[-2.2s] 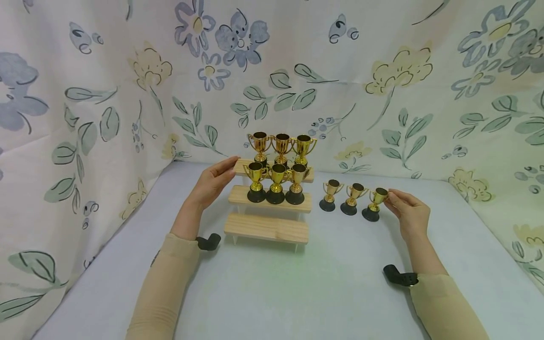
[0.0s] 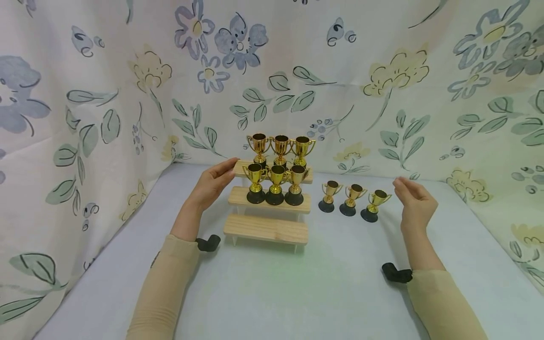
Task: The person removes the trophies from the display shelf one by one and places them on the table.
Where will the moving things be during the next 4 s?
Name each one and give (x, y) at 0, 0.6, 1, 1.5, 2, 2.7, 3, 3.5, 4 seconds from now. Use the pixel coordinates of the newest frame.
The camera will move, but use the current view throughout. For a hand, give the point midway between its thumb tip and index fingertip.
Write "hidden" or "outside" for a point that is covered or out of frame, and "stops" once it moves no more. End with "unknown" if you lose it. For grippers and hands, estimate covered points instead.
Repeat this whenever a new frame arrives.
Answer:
right hand: (399, 179) (382, 166) (345, 162) (310, 167) (301, 169) (297, 170) (297, 170) (301, 169) (304, 169)

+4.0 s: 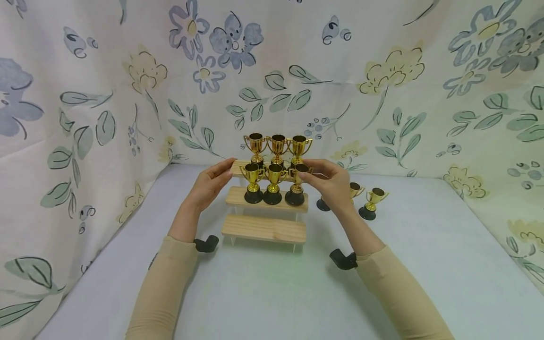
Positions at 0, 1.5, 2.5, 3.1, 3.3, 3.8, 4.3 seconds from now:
small pale gold trophy with black base: (298, 185) (327, 191) (328, 205) (327, 209) stops
right hand: (301, 168) (334, 177) (331, 191) (330, 195) stops

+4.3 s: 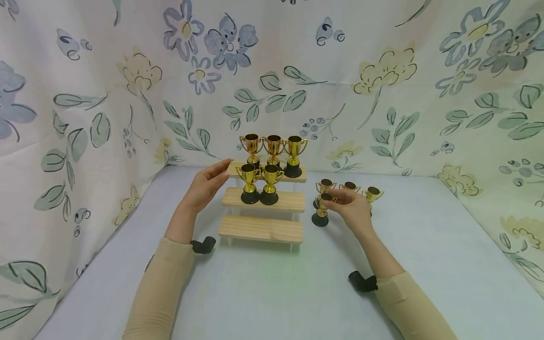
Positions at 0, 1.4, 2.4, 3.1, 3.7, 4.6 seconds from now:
right hand: (326, 197) (326, 195) (316, 174) (282, 172) (271, 169) (269, 170)

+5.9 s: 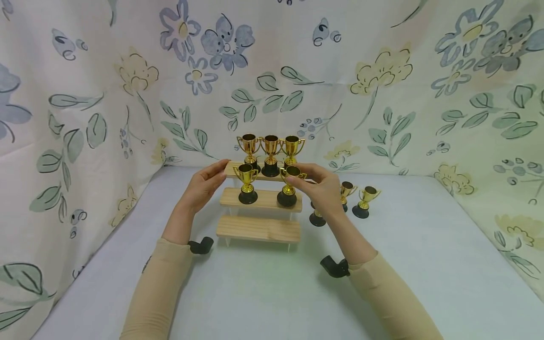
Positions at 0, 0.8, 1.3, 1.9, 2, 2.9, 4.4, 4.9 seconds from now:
small gold trophy with black base: (289, 187) (312, 187) (324, 186) (341, 184) (345, 185) (353, 190) (347, 208) (345, 211)
right hand: (290, 173) (314, 172) (328, 172) (347, 170) (350, 170) (359, 176) (351, 195) (348, 199)

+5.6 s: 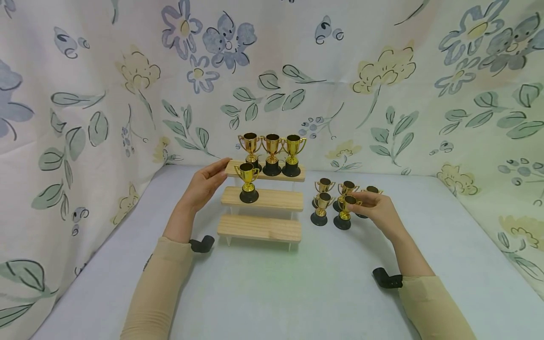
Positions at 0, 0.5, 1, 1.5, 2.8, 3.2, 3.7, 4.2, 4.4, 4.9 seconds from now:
right hand: (349, 200) (349, 200) (352, 192) (352, 180) (265, 173) (253, 167) (247, 168) (245, 168) (245, 168) (249, 170)

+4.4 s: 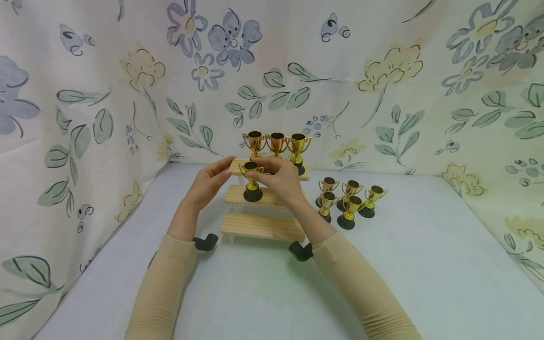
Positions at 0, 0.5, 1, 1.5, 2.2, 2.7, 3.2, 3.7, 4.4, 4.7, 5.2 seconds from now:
small gold trophy with black base: (252, 181) (256, 183) (267, 184) (280, 182) (300, 184) (318, 184) (339, 181) (362, 180) (383, 187) (387, 191) (384, 200)
right hand: (249, 167) (254, 168) (266, 168) (281, 167) (302, 170) (324, 168) (346, 167) (372, 167) (395, 173) (399, 177) (394, 187)

